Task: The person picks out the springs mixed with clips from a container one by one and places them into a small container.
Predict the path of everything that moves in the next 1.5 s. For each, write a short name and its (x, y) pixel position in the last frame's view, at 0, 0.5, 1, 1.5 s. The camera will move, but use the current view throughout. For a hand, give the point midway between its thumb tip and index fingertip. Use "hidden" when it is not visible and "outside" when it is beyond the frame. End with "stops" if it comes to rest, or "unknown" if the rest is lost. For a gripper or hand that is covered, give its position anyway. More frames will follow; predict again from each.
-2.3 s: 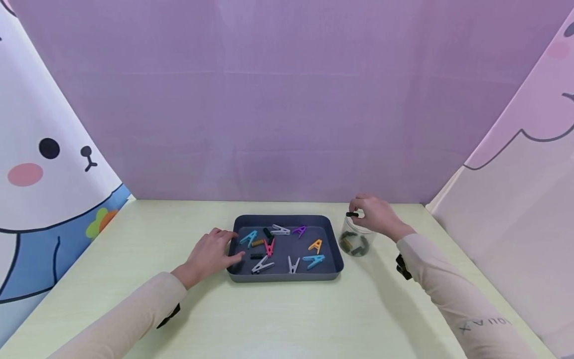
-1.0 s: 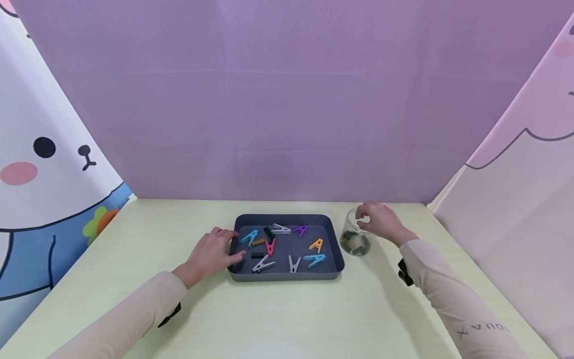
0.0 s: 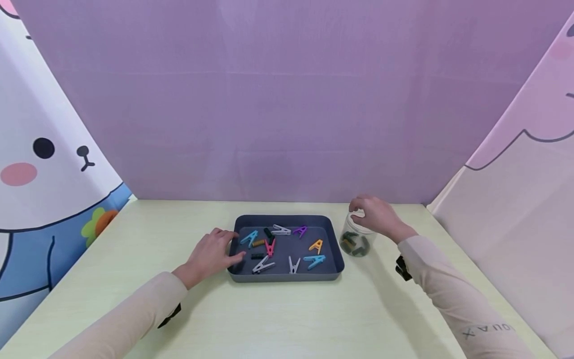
right hand: (350, 216) (329, 223) (309, 236) (292, 239)

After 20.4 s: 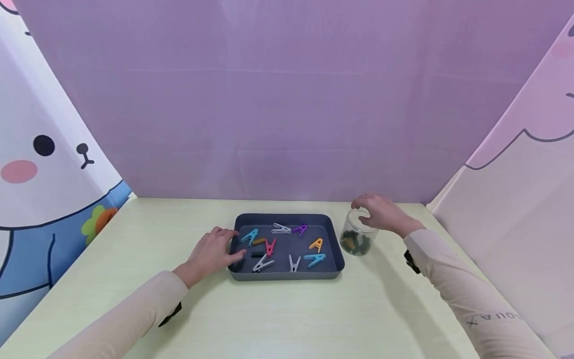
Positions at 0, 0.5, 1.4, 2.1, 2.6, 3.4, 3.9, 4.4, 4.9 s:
right hand: (354, 215) (342, 214) (308, 234) (283, 238) (271, 233) (260, 242) stops

